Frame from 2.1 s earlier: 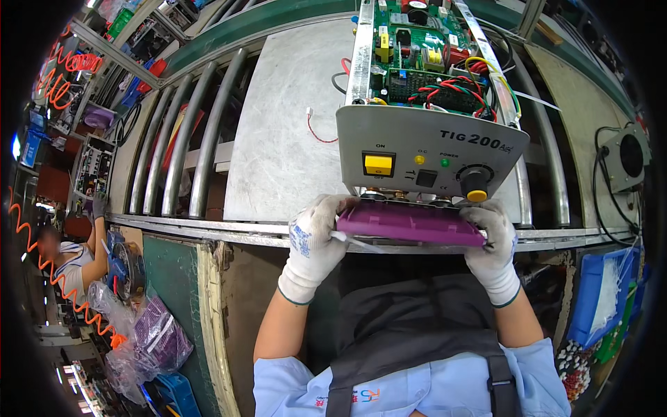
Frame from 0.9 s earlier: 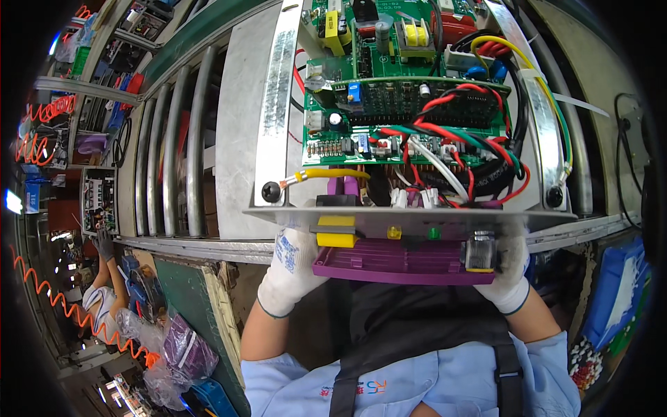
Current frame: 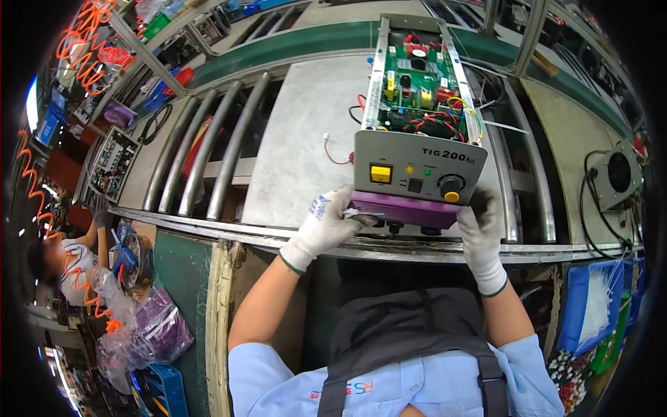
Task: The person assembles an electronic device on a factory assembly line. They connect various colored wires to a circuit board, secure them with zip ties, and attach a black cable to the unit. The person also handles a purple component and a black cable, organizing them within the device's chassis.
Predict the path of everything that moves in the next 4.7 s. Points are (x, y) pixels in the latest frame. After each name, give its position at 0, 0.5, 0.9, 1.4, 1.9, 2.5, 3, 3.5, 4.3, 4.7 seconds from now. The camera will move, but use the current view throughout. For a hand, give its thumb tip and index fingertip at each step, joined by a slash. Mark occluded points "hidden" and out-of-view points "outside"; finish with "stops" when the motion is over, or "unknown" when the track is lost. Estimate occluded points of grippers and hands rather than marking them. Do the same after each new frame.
open TIG welder chassis: (419, 113) (419, 113) (423, 117) (413, 115) (456, 112) (436, 119) (408, 161) (398, 149) (441, 117) (309, 151)
purple plastic panel: (404, 212) (406, 204) (410, 211) (377, 209) (452, 210) (486, 204) (499, 182) (496, 178) hidden hidden
black cable with red coiled lead: (351, 158) (351, 158) (366, 163) (385, 168) (402, 174) (399, 182) (406, 224) (405, 227) (376, 210) hidden
small bunch of white zip ties: (352, 213) (344, 203) (342, 198) hidden hidden hidden (238, 140) hidden hidden hidden
left hand: (368, 222)/(370, 198) (367, 207)/(361, 175) (366, 199)/(363, 181) (322, 198)/(325, 197) (391, 156)/(395, 152) (319, 37)/(321, 60) (248, 129)/(260, 142) (266, 155)/(250, 129) outside outside/(257, 6)
right hand: (456, 212)/(471, 186) (457, 199)/(462, 189) (457, 212)/(467, 191) (428, 244)/(469, 193) (508, 196)/(517, 177) (504, 182)/(536, 160) (551, 195)/(528, 148) (571, 172)/(548, 138) (532, 195)/(502, 174) (525, 220)/(506, 208)

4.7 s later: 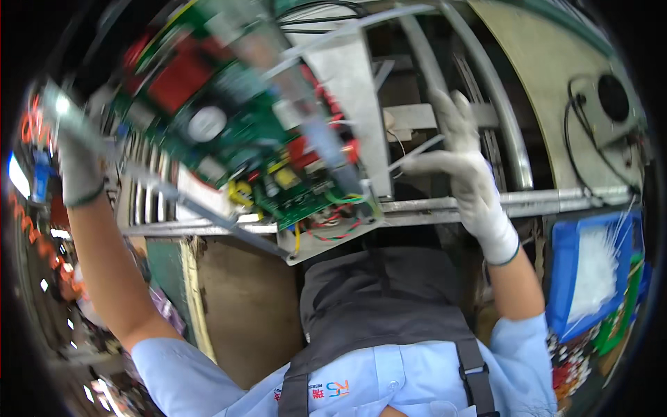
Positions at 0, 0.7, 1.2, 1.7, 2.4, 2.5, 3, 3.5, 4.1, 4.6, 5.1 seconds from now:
open TIG welder chassis: (240, 130) (285, 110) (302, 48) (287, 86) (296, 96) (282, 103) (293, 89) stops
black cable with red coiled lead: hidden hidden hidden (296, 176) (313, 173) (299, 181) (318, 169) (322, 178) (359, 174) (360, 167) (359, 174)
small bunch of white zip ties: hidden hidden hidden hidden hidden hidden (306, 209) (294, 214) (315, 152) (320, 158) (307, 162)
left hand: (131, 48)/(142, 46) (106, 58)/(125, 54) outside (203, 118)/(206, 113) (207, 157)/(203, 150) (218, 174)/(209, 165) (324, 198)/(325, 187) (306, 204)/(302, 184) (319, 157)/(327, 149) (324, 163)/(328, 158) (322, 150)/(326, 143)
right hand: (447, 169)/(424, 155) (367, 227)/(373, 131) (308, 207)/(316, 130) (323, 42)/(318, 6) (349, 80)/(357, 23) (345, 77)/(346, 21) (372, 182)/(361, 144) (330, 200)/(325, 193) (348, 138)/(346, 127) (362, 140)/(360, 133) (367, 134)/(366, 123)

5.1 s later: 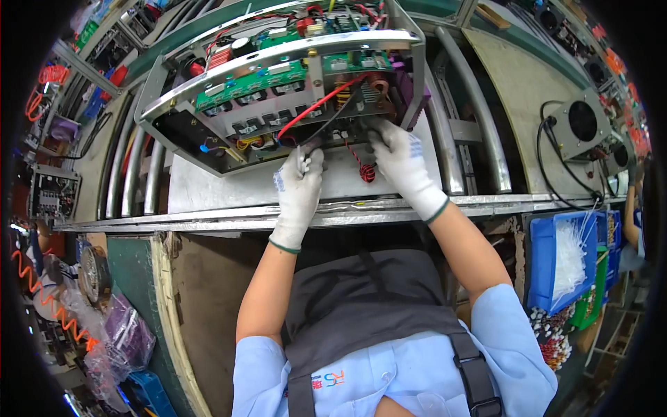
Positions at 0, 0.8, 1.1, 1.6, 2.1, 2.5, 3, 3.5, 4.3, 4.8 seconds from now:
red and yellow twisted wire: hidden hidden hidden hidden hidden (586, 376) (549, 305) (394, 128) (412, 65) hidden
red and dark green twisted wire: hidden hidden hidden hidden hidden (589, 296) (529, 273) (309, 194) (360, 111) (399, 93)
small bunch of white zip ties: (301, 162) hidden hidden (564, 332) (577, 312) (587, 295) (527, 265) (297, 173) (355, 102) hidden
left hand: (320, 150)/(322, 142) (301, 158)/(299, 146) (305, 145)/(308, 129) (557, 336)/(554, 328) (560, 306)/(560, 300) (587, 297)/(588, 286) (547, 303)/(555, 288) (336, 136)/(348, 116) (386, 93)/(390, 86) (413, 72)/(404, 57)
right hand: (368, 135)/(365, 125) (337, 149)/(345, 149) (419, 239)/(425, 218) (550, 360)/(548, 364) (554, 357)/(551, 357) (583, 380)/(586, 372) (553, 300)/(553, 290) (368, 126)/(369, 111) (366, 76)/(360, 60) (395, 80)/(378, 53)

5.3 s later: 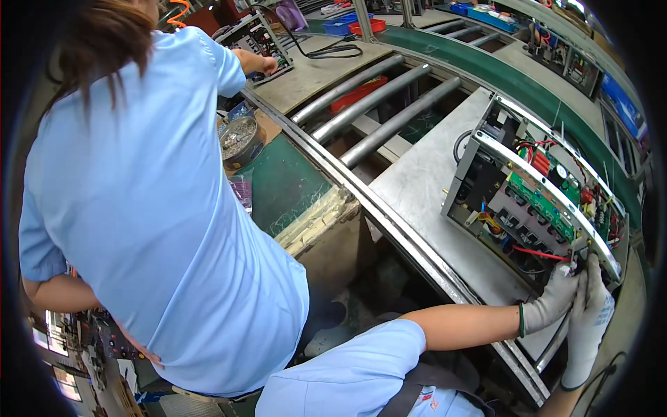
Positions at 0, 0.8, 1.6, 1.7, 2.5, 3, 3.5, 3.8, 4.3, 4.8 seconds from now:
red and yellow twisted wire: hidden (593, 333) (579, 292) (578, 286) (576, 271) stops
red and dark green twisted wire: (566, 270) (504, 316) (463, 302) (467, 306) (478, 271) (478, 276) (482, 288) (509, 284) (513, 324) (580, 283)
small bunch of white zip ties: hidden (521, 301) (463, 293) (466, 294) (476, 277) (476, 279) (486, 287) (490, 290) (496, 320) (550, 301)
left hand: (586, 270)/(590, 263) (539, 332)/(542, 329) (485, 297)/(484, 300) (487, 299)/(486, 300) (501, 278)/(504, 279) (499, 282)/(503, 283) (510, 300)/(515, 298) (507, 298)/(516, 293) (514, 322)/(522, 308) (569, 296)/(573, 290)
right hand: (587, 279)/(593, 255) (537, 354)/(521, 341) (532, 287)/(535, 285) (532, 282)/(535, 280) (529, 274)/(532, 275) (534, 280)/(533, 281) (527, 278)/(532, 275) (531, 287)/(534, 281) (526, 333)/(528, 322) (594, 281)/(599, 276)

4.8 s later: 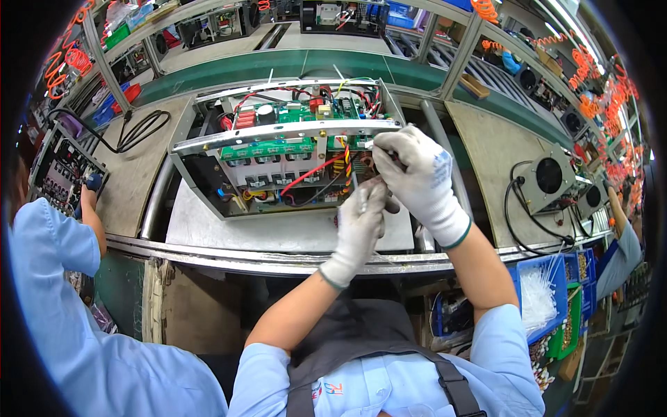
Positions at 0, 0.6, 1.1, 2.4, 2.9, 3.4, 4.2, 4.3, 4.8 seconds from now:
red and dark green twisted wire: (373, 167) (375, 161) (368, 159) (393, 155) (408, 161) (417, 168) (377, 166) stops
small bunch of white zip ties: (363, 203) (360, 193) (359, 185) (318, 239) (323, 240) (334, 242) (313, 251) (339, 260) (356, 310)
left hand: (376, 185)/(380, 177) (387, 167)/(388, 163) (371, 182)/(377, 189) (335, 222)/(347, 228) (338, 226)/(353, 232) (348, 226)/(364, 235) (334, 244)/(344, 244) (346, 264)/(356, 253) (360, 309)/(371, 305)
right hand: (380, 154)/(380, 146) (374, 157)/(372, 146) (375, 178)/(374, 150) (362, 177)/(365, 170) (373, 182)/(371, 168) (387, 186)/(387, 165) (355, 261)/(348, 234) (350, 260)/(345, 235) (374, 307)/(372, 300)

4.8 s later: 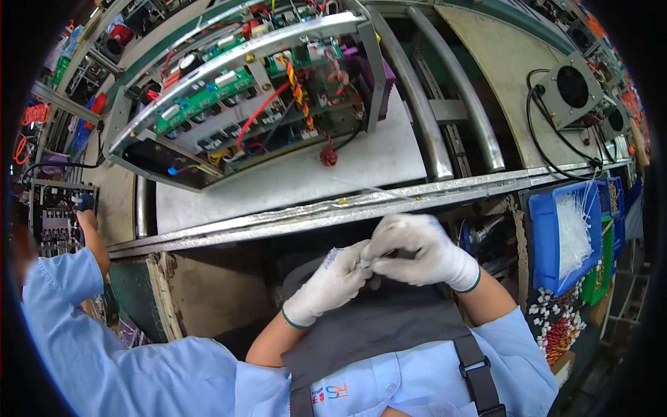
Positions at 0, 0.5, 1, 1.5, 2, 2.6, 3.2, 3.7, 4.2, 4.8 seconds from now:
small bunch of white zip ties: (363, 265) (303, 234) (219, 185) (292, 54) outside outside outside outside outside outside
single white zip tie: hidden (369, 220) (345, 236) (393, 38) hidden hidden hidden (357, 2) hidden hidden
left hand: (369, 262)/(382, 254) (338, 187)/(334, 178) (259, 173)/(289, 168) (265, 71)/(268, 63) outside outside (302, 3)/outside (315, 11)/outside (317, 15)/(324, 5) (299, 7)/outside
right hand: (382, 261)/(378, 254) (382, 198)/(380, 195) (400, 195)/(391, 185) (404, 56)/(391, 31) (350, 15)/(355, 13) outside outside (363, 6)/(356, 3) (352, 18)/(345, 3) outside

